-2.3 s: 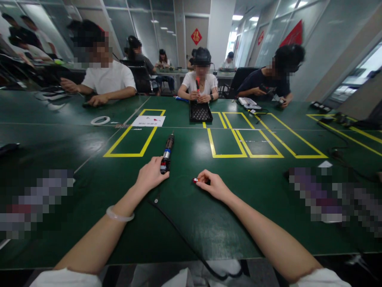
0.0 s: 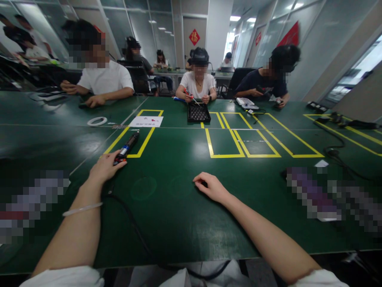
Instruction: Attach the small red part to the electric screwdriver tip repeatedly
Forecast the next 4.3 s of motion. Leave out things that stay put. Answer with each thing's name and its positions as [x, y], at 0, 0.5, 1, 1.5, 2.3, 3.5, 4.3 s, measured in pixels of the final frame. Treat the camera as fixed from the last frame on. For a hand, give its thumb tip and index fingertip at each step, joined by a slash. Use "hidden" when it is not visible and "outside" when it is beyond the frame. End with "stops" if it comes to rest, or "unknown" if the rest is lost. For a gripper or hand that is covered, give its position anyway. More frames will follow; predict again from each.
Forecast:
black and blue corded electric screwdriver: [125, 148] [124, 148] [122, 150] [122, 150] [122, 150] [155, 152] [190, 165]
left hand: [126, 161]/[120, 151] [126, 157]/[121, 158] [188, 184]/[194, 176] [189, 186]/[195, 179] [186, 180]/[188, 180] [158, 169]/[153, 157] [187, 186]/[188, 168]
right hand: [197, 184]/[194, 184] [197, 184]/[194, 184] [191, 192]/[189, 183] [191, 186]/[192, 184] stops

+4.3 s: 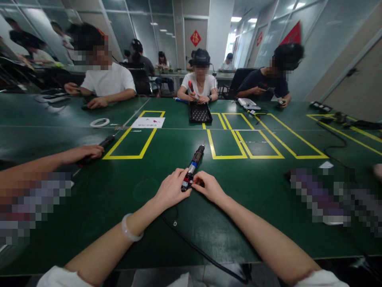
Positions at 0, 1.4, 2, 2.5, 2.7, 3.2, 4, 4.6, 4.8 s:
black and blue corded electric screwdriver: [193, 167] [125, 147] [122, 151] [122, 151] [122, 151] [122, 151] [145, 153] [159, 153] [177, 159]
small red part: [192, 183] hidden [172, 165] [192, 185] stops
left hand: [189, 188]/[191, 170] [127, 161]/[118, 152] [170, 166]/[174, 162] [192, 190]/[196, 178] [193, 191]/[195, 185] [187, 181]/[189, 181] unknown

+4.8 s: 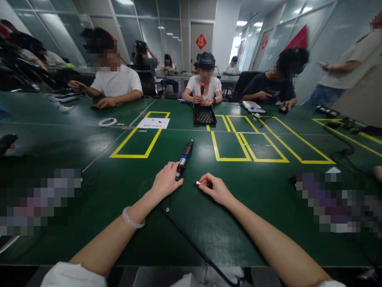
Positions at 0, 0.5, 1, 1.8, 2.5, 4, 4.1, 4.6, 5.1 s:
black and blue corded electric screwdriver: [184, 159] [200, 169] [201, 166] [175, 152] [127, 147] stops
left hand: [182, 179]/[180, 165] [196, 189]/[196, 173] [200, 187]/[196, 172] [174, 168]/[169, 157] [129, 159]/[122, 156] [199, 189]/[199, 185] [198, 187]/[198, 185] [169, 159]/[168, 157] [132, 161]/[124, 155]

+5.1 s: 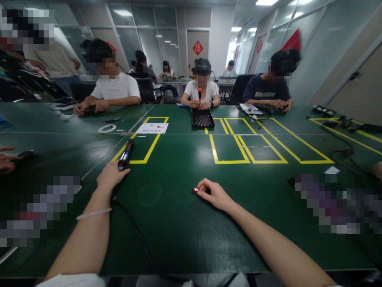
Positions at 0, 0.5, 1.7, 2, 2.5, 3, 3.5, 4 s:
black and blue corded electric screwdriver: [126, 155] [148, 156] [197, 174] [198, 174] [196, 169] [145, 156] [125, 155] [125, 154]
small red part: [195, 190] [193, 191] [194, 190] [194, 190] hidden hidden hidden [125, 162]
left hand: [130, 167]/[123, 162] [151, 171]/[145, 163] [193, 197]/[195, 177] [195, 194]/[195, 176] [191, 189]/[191, 173] [146, 167]/[139, 159] [127, 168]/[117, 159] [128, 163]/[123, 162]

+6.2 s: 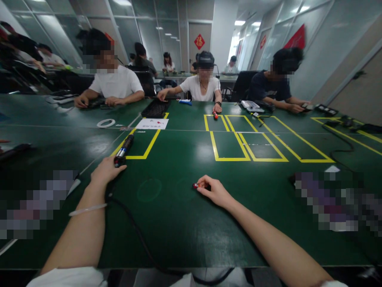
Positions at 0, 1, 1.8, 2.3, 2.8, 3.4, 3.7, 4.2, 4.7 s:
black and blue corded electric screwdriver: hidden [190, 165] [197, 170] [182, 161] [131, 150] [127, 151] stops

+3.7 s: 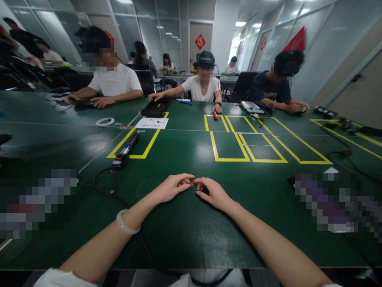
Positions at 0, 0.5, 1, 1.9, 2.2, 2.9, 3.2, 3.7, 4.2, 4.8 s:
black and blue corded electric screwdriver: [127, 150] [127, 150] [127, 150] [127, 149] [128, 149] [172, 158] [193, 167] [197, 169] [198, 168] [158, 152]
left hand: [190, 185]/[195, 179] [194, 192]/[198, 184] [195, 190]/[196, 187] [129, 160]/[117, 153] [129, 164]/[123, 155] [171, 175]/[169, 162] [189, 187]/[191, 171] [193, 190]/[195, 173] [196, 186]/[194, 171] [157, 164]/[152, 155]

